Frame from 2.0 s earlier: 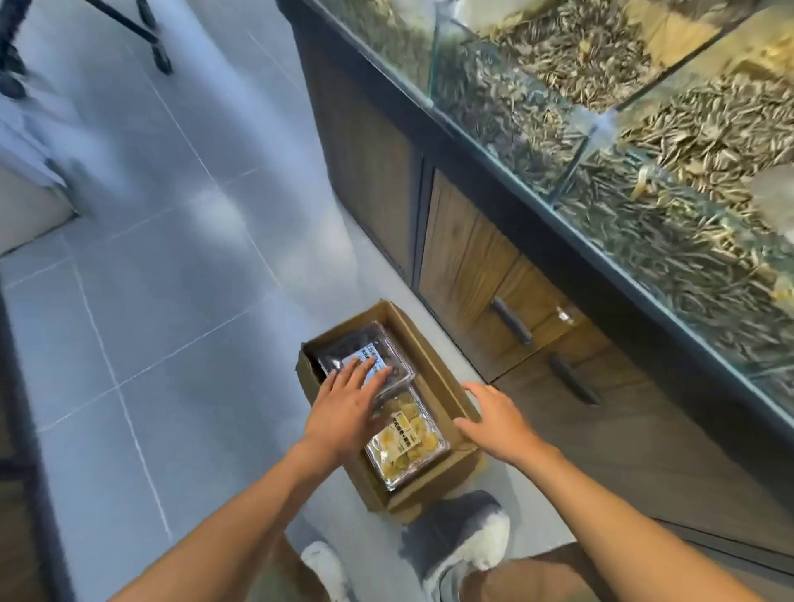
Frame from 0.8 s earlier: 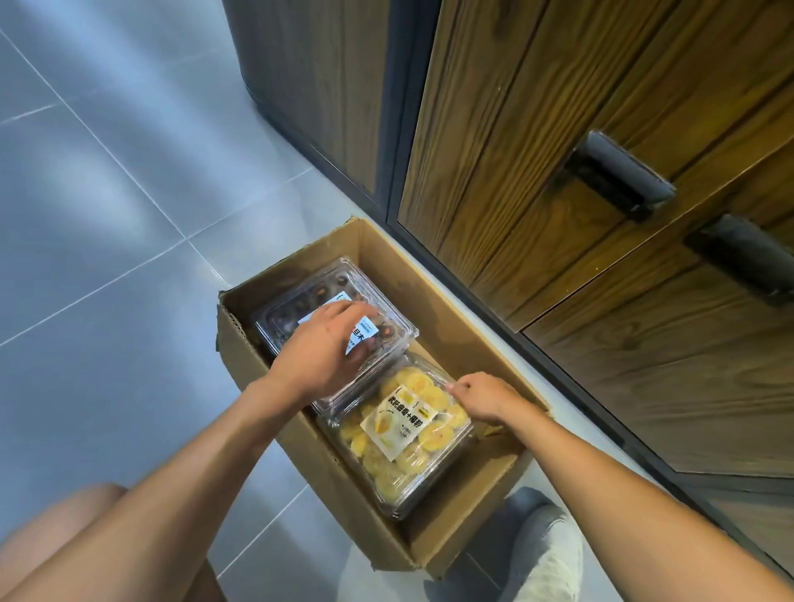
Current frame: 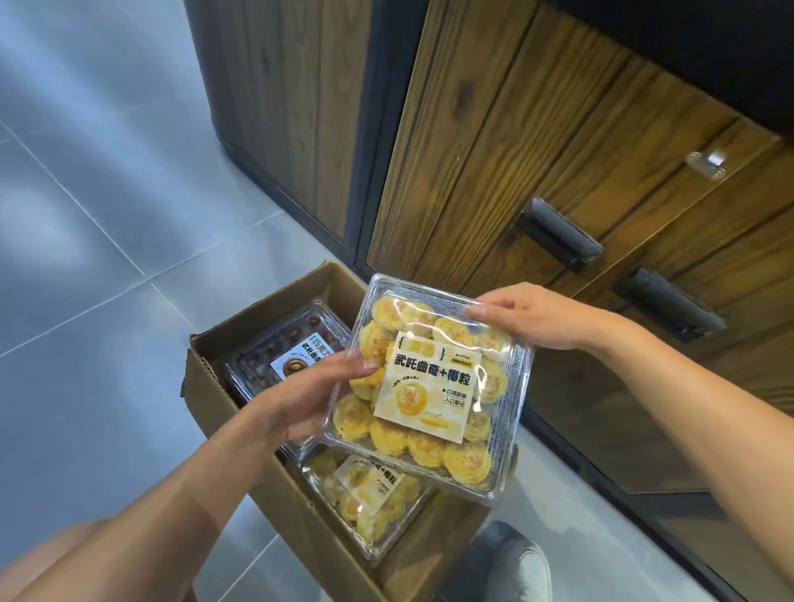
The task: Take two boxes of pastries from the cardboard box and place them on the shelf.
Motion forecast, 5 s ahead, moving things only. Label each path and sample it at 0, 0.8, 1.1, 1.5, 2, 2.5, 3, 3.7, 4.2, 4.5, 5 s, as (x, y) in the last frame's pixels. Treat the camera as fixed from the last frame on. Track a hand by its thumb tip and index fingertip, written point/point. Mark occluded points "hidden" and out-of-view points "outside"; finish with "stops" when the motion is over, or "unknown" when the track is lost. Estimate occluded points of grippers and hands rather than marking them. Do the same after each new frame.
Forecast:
clear box of yellow cookies: (428, 387) (313, 327) (297, 327) (301, 321) (307, 311) (243, 221) hidden hidden hidden hidden hidden
clear box of yellow cookies: (366, 496) (372, 477) (370, 478) (362, 461) (377, 459) (527, 410) hidden hidden hidden hidden hidden
left hand: (389, 372)/(402, 368) (279, 345)/(281, 330) (264, 345)/(272, 330) (270, 336)/(277, 319) (279, 330)/(278, 312) (172, 230)/(172, 215) unknown
right hand: (467, 305)/(463, 332) (409, 464)/(425, 436) (412, 468)/(427, 460) (395, 439)/(403, 440) (381, 465)/(401, 460) (492, 434)/(504, 414) unknown

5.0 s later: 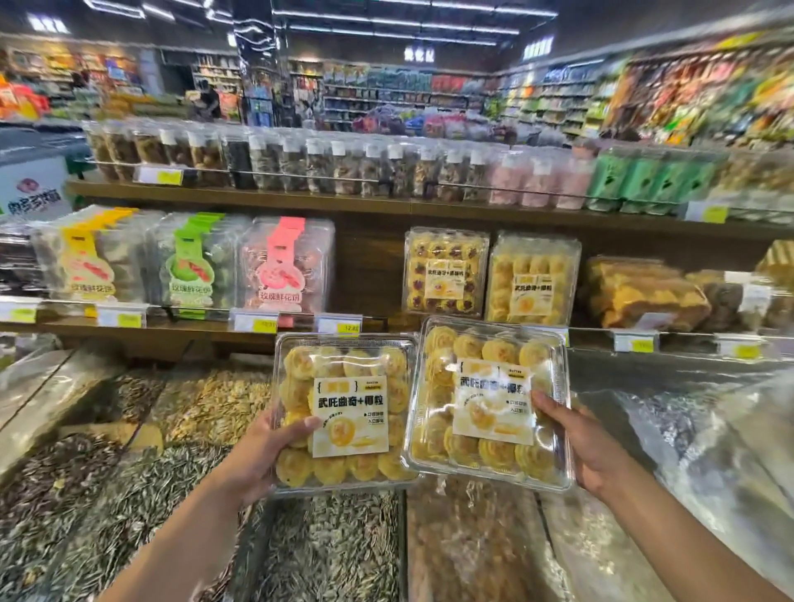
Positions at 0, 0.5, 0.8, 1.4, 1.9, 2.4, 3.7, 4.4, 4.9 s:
clear box of yellow cookies: (345, 412) (378, 326) (406, 299) (432, 268) (440, 275) (434, 283) hidden (448, 240) (448, 240)
clear box of yellow cookies: (491, 402) (511, 342) (523, 320) (532, 298) (527, 298) (525, 302) (434, 261) (436, 272) (436, 282)
left hand: (320, 425)/(313, 404) (356, 331)/(350, 313) (387, 303)/(382, 294) (416, 272)/(412, 260) (426, 278)/(417, 268) (422, 287)/(401, 278) (401, 280)/(396, 260) (404, 289)/(399, 268) (406, 296)/(398, 278)
right hand: (523, 397)/(523, 395) (549, 340)/(542, 342) (559, 317)/(552, 318) (557, 290)/(556, 297) (552, 288)/(551, 301) (554, 299)/(550, 298) (454, 254)/(461, 253) (458, 271)/(471, 262) (458, 282)/(473, 279)

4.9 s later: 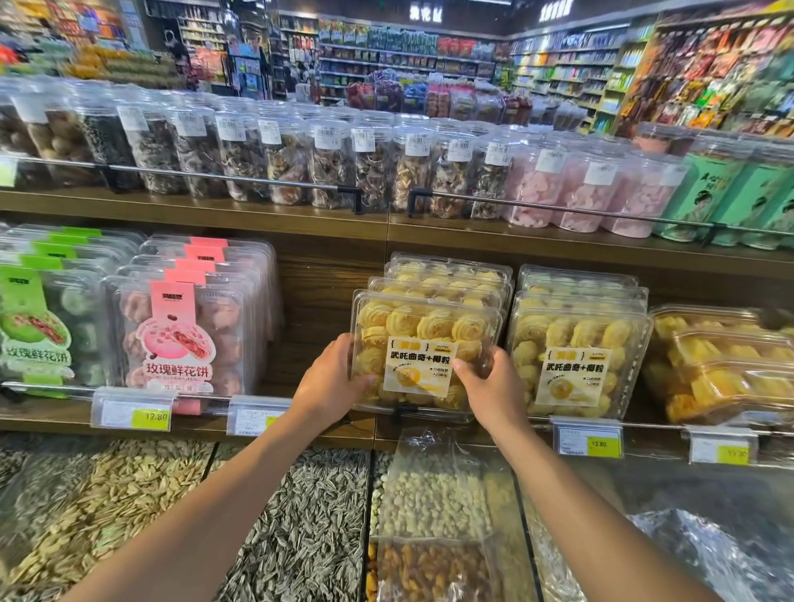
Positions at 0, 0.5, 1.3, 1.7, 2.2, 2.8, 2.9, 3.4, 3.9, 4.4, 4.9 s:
clear box of yellow cookies: (422, 355) (428, 354) (446, 353) (443, 359) (443, 359) (443, 359) (443, 359) hidden hidden hidden hidden
left hand: (375, 375)/(364, 344) (378, 375)/(366, 336) (400, 377)/(387, 342) (377, 407)/(353, 352) (302, 519)/(297, 445) outside outside unknown
right hand: (457, 356)/(481, 347) (476, 381)/(496, 363) (499, 390)/(516, 368) (475, 426)/(491, 403) (400, 549)/(416, 503) outside outside unknown

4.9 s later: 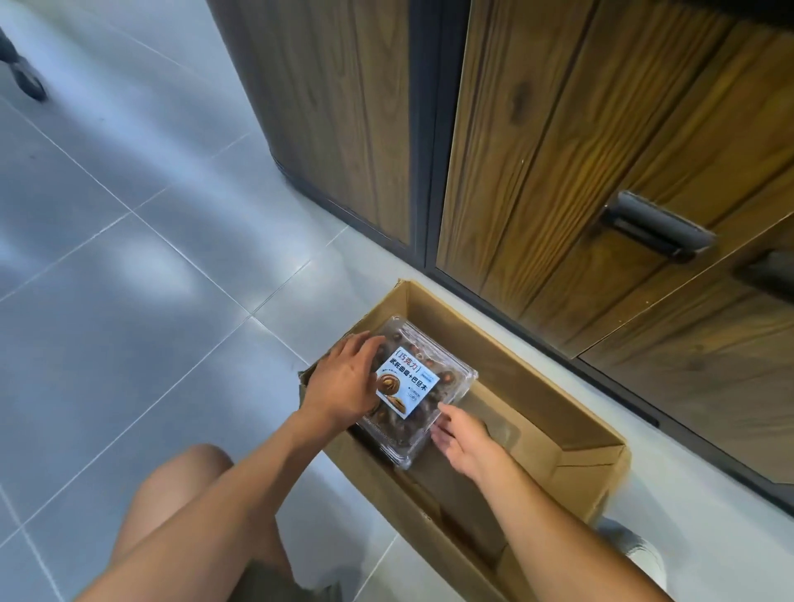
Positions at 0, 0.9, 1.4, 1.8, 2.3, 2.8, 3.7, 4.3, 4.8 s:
clear box of chocolate almond cookies: (411, 387) (442, 358) (372, 327) (337, 320) (341, 311) (297, 276) hidden hidden hidden
clear box of chocolate almond cookies: hidden (370, 435) (370, 435) (377, 402) (383, 393) (481, 340) hidden hidden hidden
left hand: (377, 376)/(379, 337) (407, 353)/(413, 346) (344, 336)/(341, 326) (313, 328)/(312, 317) (318, 317)/(313, 308) (257, 290)/(252, 277) unknown
right hand: (435, 408)/(432, 410) (497, 364)/(488, 362) (464, 404)/(450, 418) (421, 414)/(422, 418) (415, 401)/(422, 401) (492, 392)/(498, 389) unknown

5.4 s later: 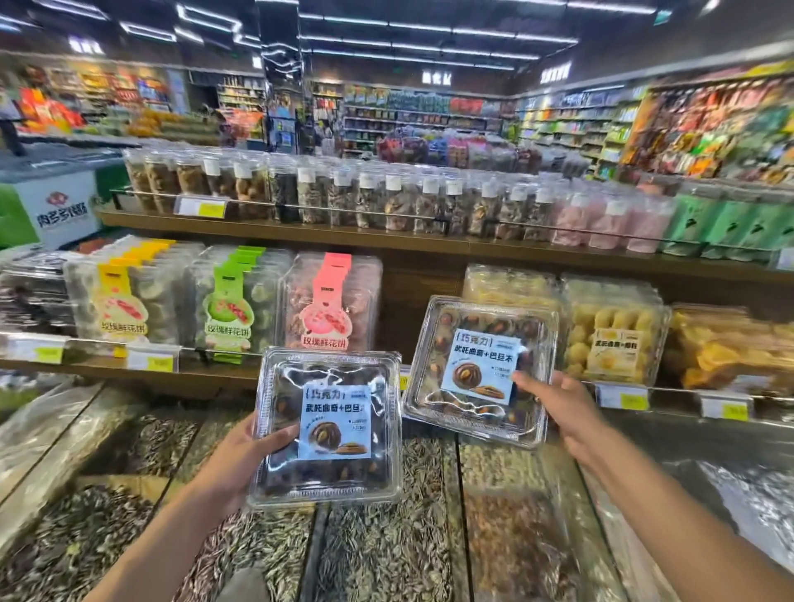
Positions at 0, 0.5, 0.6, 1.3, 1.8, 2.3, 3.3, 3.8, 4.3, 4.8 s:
clear box of chocolate almond cookies: (328, 427) (328, 404) (326, 402) (321, 380) (333, 378) (338, 380) (338, 378) (341, 377) (345, 370) (342, 367)
clear box of chocolate almond cookies: (480, 370) (444, 303) (437, 299) (420, 306) (423, 306) stops
left hand: (298, 423)/(297, 412) (304, 406)/(301, 396) (303, 405)/(299, 394) (298, 382)/(292, 372) (321, 379)/(306, 372) (315, 383)/(309, 374) (314, 381)/(307, 371) (317, 381)/(313, 368) (333, 374)/(315, 365) (329, 370)/(314, 362)
right hand: (504, 363)/(527, 366) (460, 299)/(476, 307) (455, 296)/(471, 302) (438, 326)/(449, 311) (447, 344)/(472, 309) (444, 332)/(467, 311) (452, 329)/(466, 314) (457, 325)/(471, 317) (434, 322)/(475, 313) (429, 321)/(476, 308)

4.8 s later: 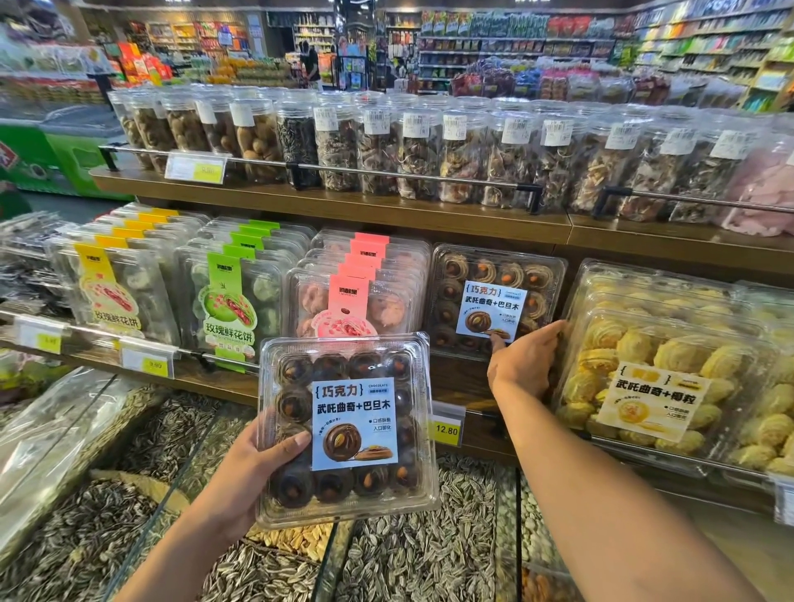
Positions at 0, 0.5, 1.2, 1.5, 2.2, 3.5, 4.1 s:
clear box of chocolate almond cookies: (347, 428) (344, 426) (375, 422) (368, 423) (375, 419) (508, 333) (494, 327)
clear box of chocolate almond cookies: (493, 307) (495, 311) (495, 325) (491, 317) (494, 308) (499, 256) (499, 256)
left hand: (315, 453)/(315, 404) (314, 440)/(310, 398) (333, 434)/(332, 410) (327, 437)/(324, 410) (349, 440)/(337, 397) (474, 330)/(470, 317) (455, 321)/(430, 308)
right hand: (494, 336)/(568, 325) (495, 351)/(566, 332) (488, 382)/(488, 378) (475, 371)/(480, 368) (480, 355)/(480, 352) (506, 395)/(496, 371) (476, 395)/(482, 382)

